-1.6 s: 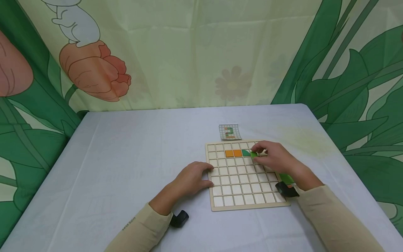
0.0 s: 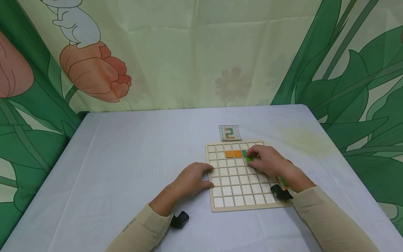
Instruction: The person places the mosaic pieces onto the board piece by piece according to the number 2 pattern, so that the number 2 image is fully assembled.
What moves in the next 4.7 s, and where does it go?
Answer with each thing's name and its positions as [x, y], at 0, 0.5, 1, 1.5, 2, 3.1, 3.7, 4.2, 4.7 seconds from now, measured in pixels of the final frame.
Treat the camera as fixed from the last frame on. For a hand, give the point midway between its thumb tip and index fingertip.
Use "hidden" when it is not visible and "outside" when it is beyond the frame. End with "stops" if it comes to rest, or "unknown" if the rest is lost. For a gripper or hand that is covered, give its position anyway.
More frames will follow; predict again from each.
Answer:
right hand: [250, 160] [250, 161] [251, 160] [251, 160] [257, 157] [279, 163] [285, 164] [289, 163] [290, 162]

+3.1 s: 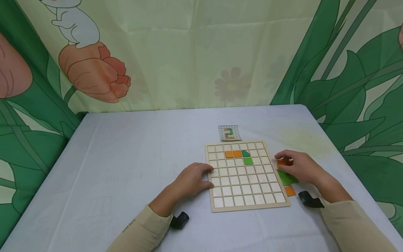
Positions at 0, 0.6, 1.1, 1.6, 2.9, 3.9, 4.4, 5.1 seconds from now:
red quarter-circle tile: [288, 162] [288, 162] [289, 162] [288, 162] [283, 160] [287, 158] [286, 158] [279, 155]
right hand: [278, 163] [285, 163] [288, 163] [289, 162] [286, 161] [288, 158] [288, 157] [279, 154]

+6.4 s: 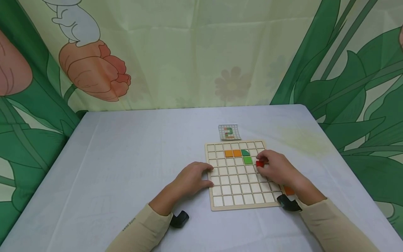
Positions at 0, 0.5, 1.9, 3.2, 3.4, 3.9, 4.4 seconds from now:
red quarter-circle tile: [260, 164] [255, 167] [250, 168] stops
right hand: [260, 164] [254, 168] [252, 167] [264, 160] [270, 160] [281, 163] [282, 162]

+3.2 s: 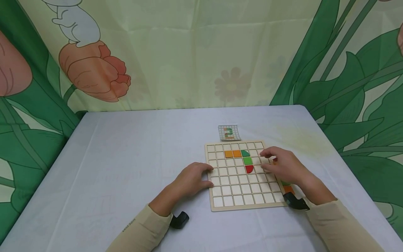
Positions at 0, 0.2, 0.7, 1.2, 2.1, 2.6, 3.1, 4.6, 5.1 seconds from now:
orange square tile: [276, 163] [276, 163] [276, 163] [276, 163] [277, 163] [277, 163] [277, 161] [262, 164] [255, 166]
right hand: [264, 160] [269, 161] [281, 163] [282, 162] [280, 163] [281, 164] [282, 161] [266, 162] [258, 164]

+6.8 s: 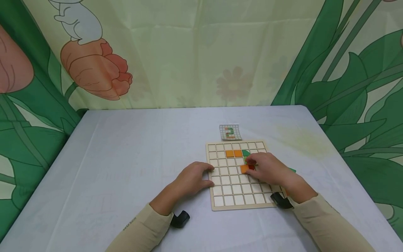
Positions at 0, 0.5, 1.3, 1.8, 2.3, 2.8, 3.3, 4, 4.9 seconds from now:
right hand: [248, 168] [245, 168] [244, 170] [250, 165] [265, 164] [277, 165] [290, 170] stops

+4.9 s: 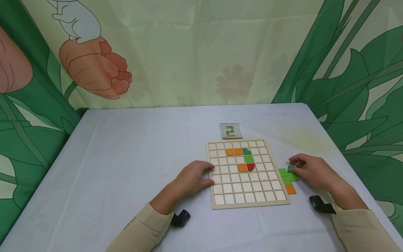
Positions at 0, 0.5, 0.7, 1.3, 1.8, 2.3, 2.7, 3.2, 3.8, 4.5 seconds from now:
dark green quarter-circle tile: [291, 168] [290, 167] [290, 166] [287, 163] [286, 163] [286, 161] [285, 159] [268, 158] [249, 161] [237, 165]
right hand: [293, 167] [294, 165] [292, 166] [293, 164] [290, 164] [286, 162] [285, 159] [269, 158] [249, 162] [237, 165]

